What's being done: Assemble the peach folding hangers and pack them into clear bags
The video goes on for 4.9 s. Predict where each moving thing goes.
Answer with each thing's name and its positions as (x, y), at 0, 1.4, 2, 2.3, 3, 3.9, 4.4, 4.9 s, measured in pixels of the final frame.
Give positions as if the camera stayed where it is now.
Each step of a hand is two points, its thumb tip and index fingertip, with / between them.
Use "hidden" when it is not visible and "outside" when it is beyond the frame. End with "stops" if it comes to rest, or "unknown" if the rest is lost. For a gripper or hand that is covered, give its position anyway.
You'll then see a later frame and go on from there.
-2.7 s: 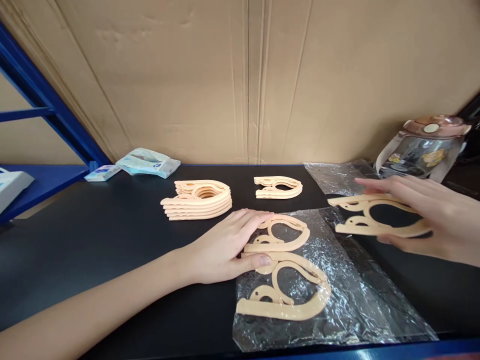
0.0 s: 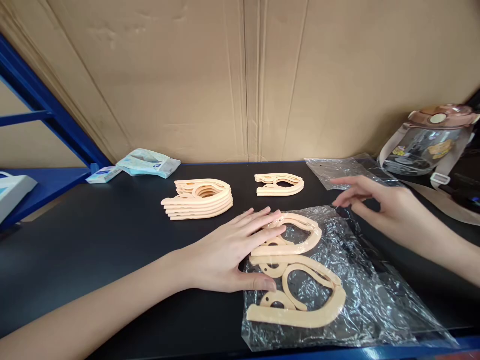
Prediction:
clear plastic bag: (334, 282) (321, 262) (321, 262) (319, 260) (314, 259) (313, 258) (310, 256) (310, 255)
peach folding hanger: (298, 294) (290, 276) (281, 271) (281, 271) (281, 271) (281, 271) (281, 271) hidden
peach folding hanger: (289, 233) (283, 219) (280, 217) stops
peach folding hanger: (280, 183) (393, 252) (364, 255) (341, 260) (325, 259) (317, 263) (300, 265) (286, 265)
left hand: (276, 294)/(290, 227) (280, 328)/(297, 234) (285, 330)/(298, 234) (286, 327)/(297, 232) (284, 316)/(292, 227) (283, 316)/(288, 227) (277, 315)/(284, 223) (276, 307)/(284, 223)
right hand: (342, 200)/(328, 185) (392, 271)/(365, 221) (374, 284)/(344, 226) (358, 285)/(329, 227) (362, 274)/(336, 230) (354, 279)/(331, 235) (338, 273)/(315, 230) (324, 275)/(298, 230)

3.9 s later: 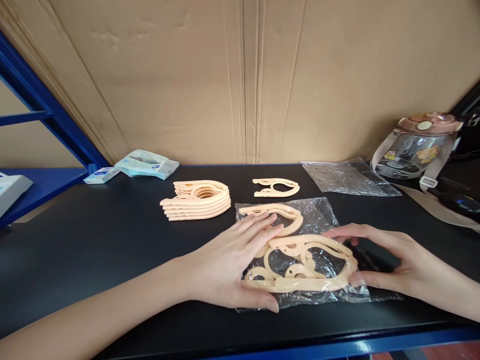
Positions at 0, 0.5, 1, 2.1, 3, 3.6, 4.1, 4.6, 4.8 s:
peach folding hanger: (311, 262) (295, 264) (281, 264) (281, 263) (282, 266) (284, 263) (282, 269) stops
peach folding hanger: (276, 187) (276, 187) (276, 187) (276, 187) (276, 187) (276, 187) (276, 185) (372, 203) (375, 238)
left hand: (279, 313)/(284, 227) (272, 311)/(280, 223) (272, 304)/(280, 224) (240, 242)/(263, 225) (239, 274)/(260, 223) (271, 273)/(281, 219) (272, 294)/(282, 232) (270, 310)/(279, 228) (269, 308)/(279, 228)
right hand: (346, 277)/(325, 235) (332, 271)/(310, 230) (318, 273)/(294, 230) (320, 267)/(296, 224) (321, 264)/(295, 224) (306, 184)/(296, 176) (275, 194)/(269, 171) (370, 210)/(361, 182) (378, 250)/(361, 213)

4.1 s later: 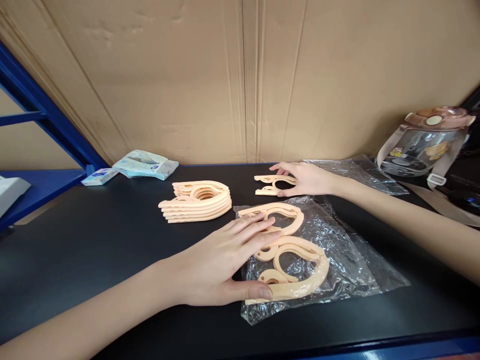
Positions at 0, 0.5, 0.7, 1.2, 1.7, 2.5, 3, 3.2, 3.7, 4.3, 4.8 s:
peach folding hanger: (289, 268) (289, 268) (289, 268) (289, 268) (289, 268) (289, 268) (289, 268) (289, 268) (289, 268) (289, 268) (280, 278)
peach folding hanger: (277, 185) (381, 204) (385, 242) (351, 235) (325, 242) (295, 239) (288, 235) (289, 234) (293, 237) (290, 242) (286, 241)
left hand: (275, 302)/(284, 235) (273, 319)/(282, 231) (273, 316)/(282, 230) (272, 305)/(278, 220) (275, 310)/(284, 227) (277, 310)/(290, 235) (274, 268)/(283, 220) (273, 266)/(279, 217) (273, 257)/(282, 220) (274, 263)/(282, 221) (256, 253)/(284, 226)
right hand: (277, 194)/(270, 171) (378, 211)/(367, 181) (386, 253)/(367, 214) (355, 250)/(340, 212) (350, 261)/(327, 203) (329, 243)/(312, 200) (324, 244)/(311, 201) (320, 248)/(306, 198) (320, 248)/(307, 201) (318, 251)/(303, 205) (343, 210)/(331, 196)

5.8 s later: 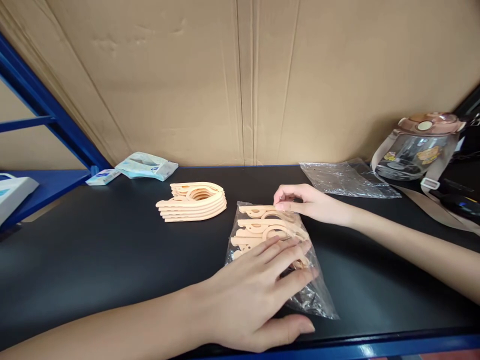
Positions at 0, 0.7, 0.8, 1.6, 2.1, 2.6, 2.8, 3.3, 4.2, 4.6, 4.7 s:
clear plastic bag: (279, 255) (276, 245) (276, 243) (269, 244) (267, 231) (271, 229) (276, 229) (269, 192) (267, 177) stops
clear plastic bag: (347, 179) (347, 179) (347, 179) (347, 179) (347, 179) (347, 179) (347, 179) (347, 179) (321, 257) (301, 265) (301, 263)
peach folding hanger: (269, 215) (267, 213) (267, 212) (269, 210) (272, 203) (274, 202) (274, 201) (266, 175) (256, 168) stops
peach folding hanger: hidden hidden hidden (262, 256) (259, 241) (270, 245) (275, 246) (266, 220) (253, 185) stops
peach folding hanger: (270, 233) (271, 232) (271, 231) (267, 229) (268, 219) (269, 217) (276, 216) (272, 184) (255, 172) stops
left hand: (315, 327)/(317, 276) (300, 299)/(319, 296) (307, 296)/(332, 289) (284, 294)/(276, 297) (279, 273)/(278, 276) (278, 263)/(295, 245) (280, 264)/(293, 229) (281, 212)/(284, 182) (314, 264)/(310, 223) (252, 259)/(282, 241) (251, 260)/(279, 242)
right hand: (277, 205)/(278, 208) (277, 204)/(272, 198) (277, 205)/(271, 198) (278, 201)/(286, 198) (282, 195)/(283, 199) (282, 195)/(284, 203) (283, 194)/(282, 203) (299, 184)/(293, 173) (344, 250)/(324, 249) (326, 228)/(322, 231) (324, 231)/(324, 233)

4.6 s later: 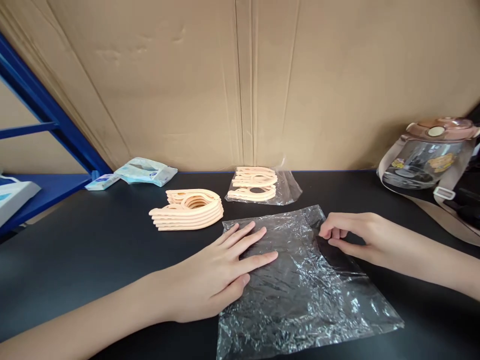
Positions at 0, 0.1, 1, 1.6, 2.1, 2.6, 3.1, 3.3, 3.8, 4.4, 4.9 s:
clear plastic bag: (301, 282) (301, 281) (299, 291) (303, 290) (300, 292) (315, 289) (305, 289) (308, 293) (309, 292) (311, 293) (311, 284)
peach folding hanger: (187, 202) (187, 202) (187, 202) (187, 202) (187, 202) (187, 202) (187, 202) (187, 202) (184, 204) (300, 195) (377, 260)
right hand: (329, 242)/(325, 245) (327, 246)/(327, 247) (321, 310)/(284, 257) (320, 308)/(283, 263) (322, 333)/(280, 274) (333, 255)/(313, 249) (316, 213)/(304, 201) (247, 213)/(237, 178) (174, 223)/(169, 180) (297, 212)/(282, 166) (379, 271)/(347, 221)

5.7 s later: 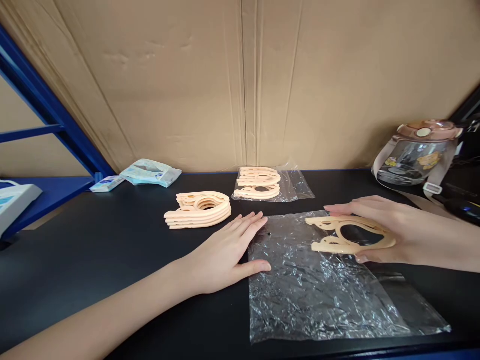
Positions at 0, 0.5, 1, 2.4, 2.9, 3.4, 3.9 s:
clear plastic bag: (330, 280) (324, 275) (324, 276) (326, 276) (322, 277) (315, 281) (317, 285)
peach folding hanger: (351, 234) (327, 234) (319, 233) (285, 235) (279, 234) (274, 238) (277, 238)
left hand: (274, 269)/(268, 220) (271, 264)/(266, 218) (271, 264)/(266, 218) (265, 253)/(266, 213) (260, 253)/(272, 221) stops
right hand: (354, 248)/(327, 211) (345, 249)/(328, 214) (342, 242)/(326, 208) (314, 241)/(302, 212) (310, 236)/(300, 211) (312, 245)/(296, 216) (316, 256)/(294, 228)

